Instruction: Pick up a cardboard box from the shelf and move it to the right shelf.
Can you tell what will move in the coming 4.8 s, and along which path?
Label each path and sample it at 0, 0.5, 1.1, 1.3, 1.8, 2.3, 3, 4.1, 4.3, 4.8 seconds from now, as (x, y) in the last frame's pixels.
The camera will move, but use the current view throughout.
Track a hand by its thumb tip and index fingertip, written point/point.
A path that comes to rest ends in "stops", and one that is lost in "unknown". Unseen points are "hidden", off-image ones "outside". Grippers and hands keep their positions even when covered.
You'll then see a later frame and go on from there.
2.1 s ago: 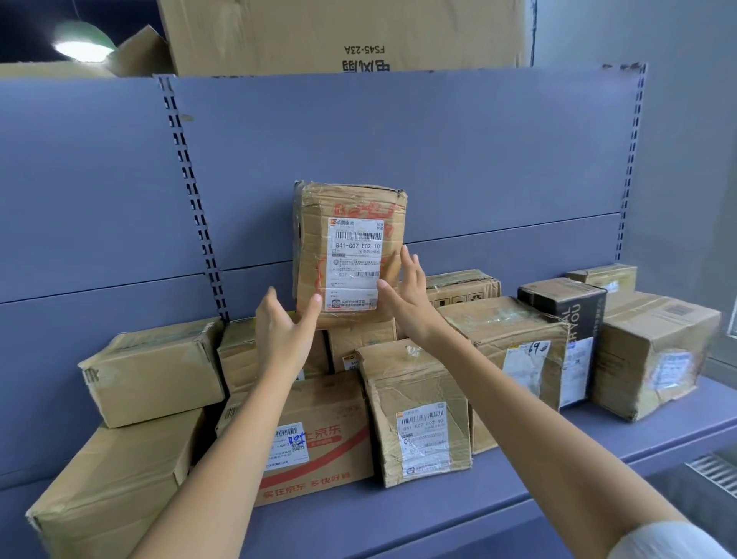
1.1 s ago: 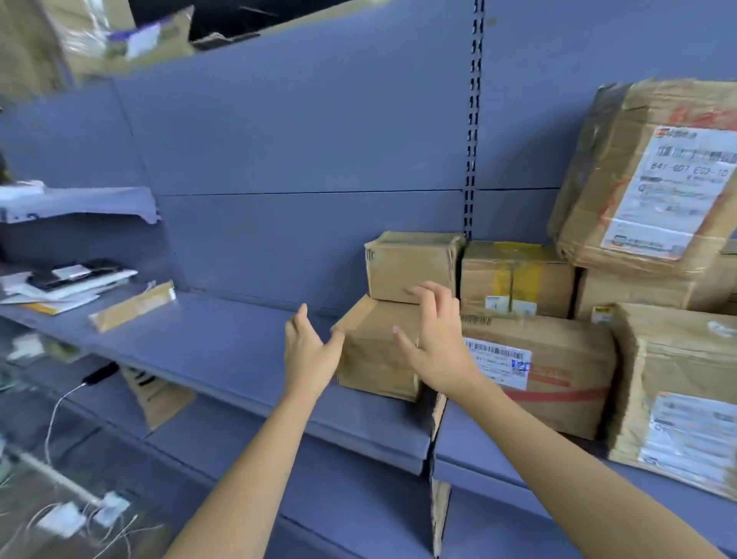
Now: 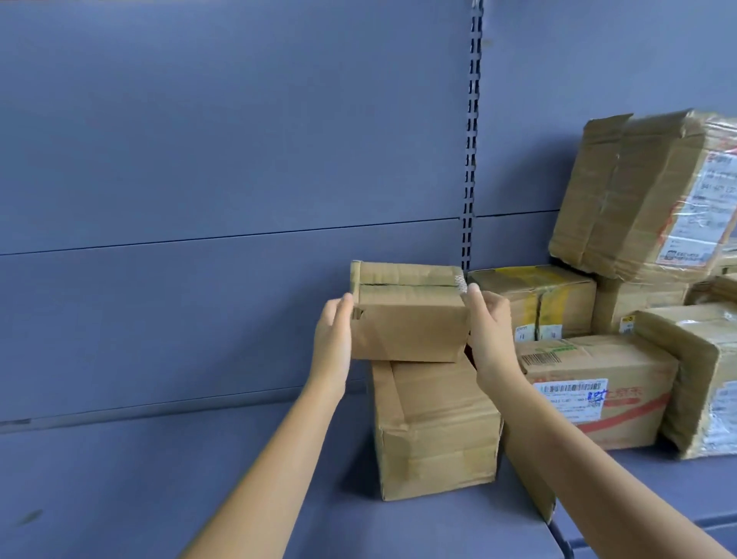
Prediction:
small cardboard box with yellow-logo label: (409, 312) (358, 338) (390, 315) (403, 303) (458, 312) (638, 411) (680, 459) (564, 435) (580, 435) (589, 437)
left hand: (345, 291)/(358, 308) (299, 299)/(335, 315) (373, 342)/(335, 284) (394, 369)/(365, 313) (421, 362)/(399, 311) (630, 379)/(576, 302) (683, 432)/(630, 352) (610, 458)/(557, 380) (614, 464)/(565, 385) (634, 463)/(577, 385)
right hand: (466, 282)/(463, 290) (416, 311)/(416, 310) (439, 295)/(467, 305) (449, 284)/(455, 291) (485, 293)/(490, 254) (671, 380)/(639, 333) (722, 437)/(667, 351) (612, 510)/(596, 437) (649, 467)/(636, 399) (647, 469)/(636, 403)

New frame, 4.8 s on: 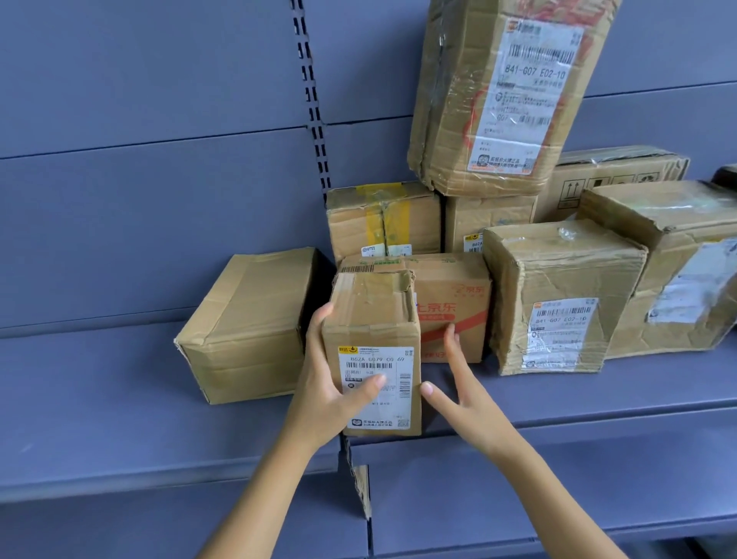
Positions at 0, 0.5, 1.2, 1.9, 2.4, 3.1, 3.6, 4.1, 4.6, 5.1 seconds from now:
tall cardboard box with red-logo label: (253, 325) (253, 325) (253, 325) (225, 316) (229, 316) (132, 312) (130, 306) (116, 362) (81, 354) (27, 257)
left hand: (383, 375)/(336, 302) (290, 347)/(303, 323) (204, 305)/(197, 279) (197, 337)/(199, 294) (183, 345)/(220, 344) (101, 375)/(69, 321) (114, 371)/(121, 329) outside/(41, 250) outside/(48, 345) outside
right hand: (416, 382)/(448, 323) (402, 358)/(430, 303) (237, 310)/(275, 297) (229, 322)/(258, 283) (209, 337)/(246, 290) (144, 347)/(159, 314) (64, 382)/(202, 285) (148, 384)/(201, 318) (133, 293)/(138, 276) (132, 240)/(230, 209)

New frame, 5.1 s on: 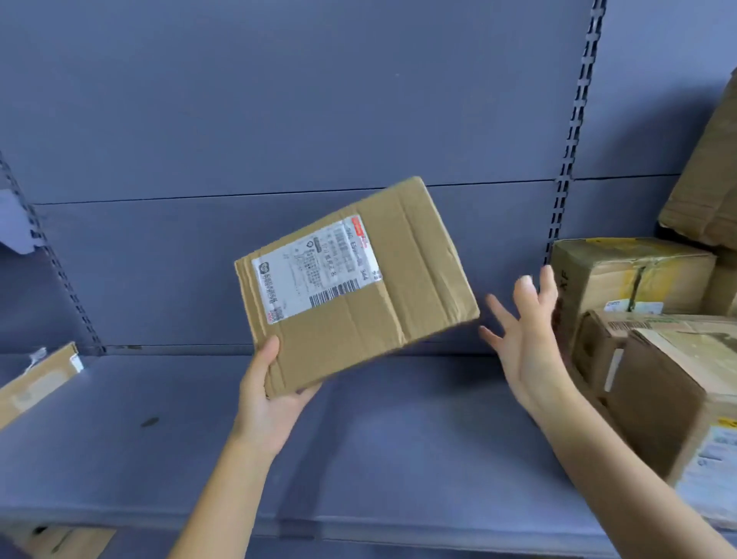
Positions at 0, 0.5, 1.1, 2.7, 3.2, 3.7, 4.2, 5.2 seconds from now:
tall cardboard box with red-logo label: (355, 286) (391, 289) (482, 329) hidden hidden hidden hidden hidden
left hand: (281, 334)/(297, 315) (391, 368)/(383, 341) (373, 364)/(408, 338) unknown
right hand: (511, 280)/(535, 254) (410, 362)/(442, 297) (539, 382)/(548, 325) unknown

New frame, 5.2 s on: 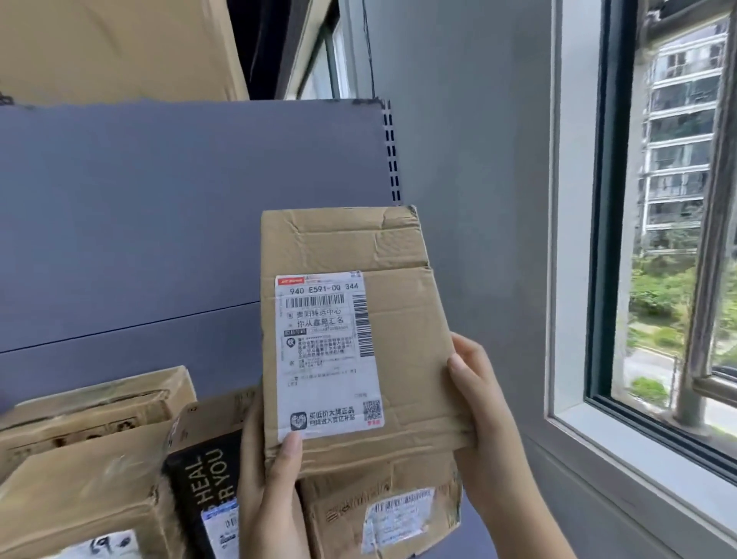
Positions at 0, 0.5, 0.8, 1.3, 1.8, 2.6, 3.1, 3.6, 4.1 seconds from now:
tall cardboard box with red-logo label: hidden hidden hidden (372, 360) (366, 347) (405, 346) (365, 348) (366, 347) (358, 342)

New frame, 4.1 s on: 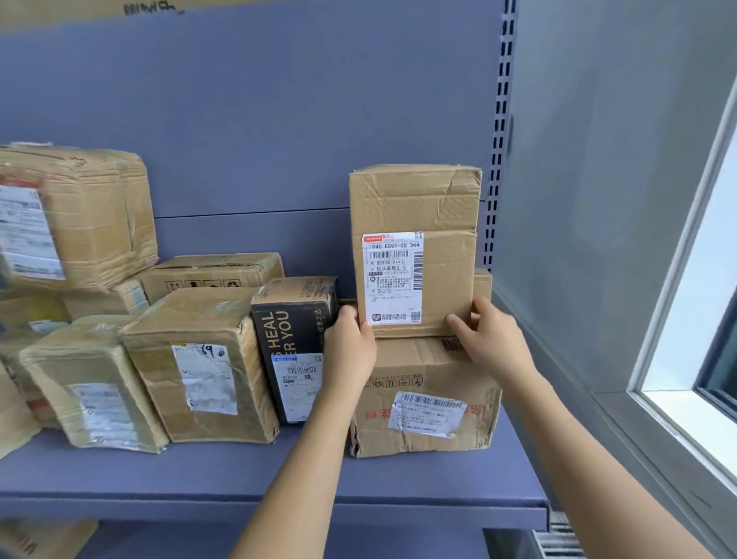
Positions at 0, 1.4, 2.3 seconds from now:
left hand: (362, 316)/(362, 317) (355, 352)/(321, 309) (262, 376)/(232, 319)
right hand: (449, 315)/(462, 322) (401, 375)/(410, 330) (386, 383)/(412, 348)

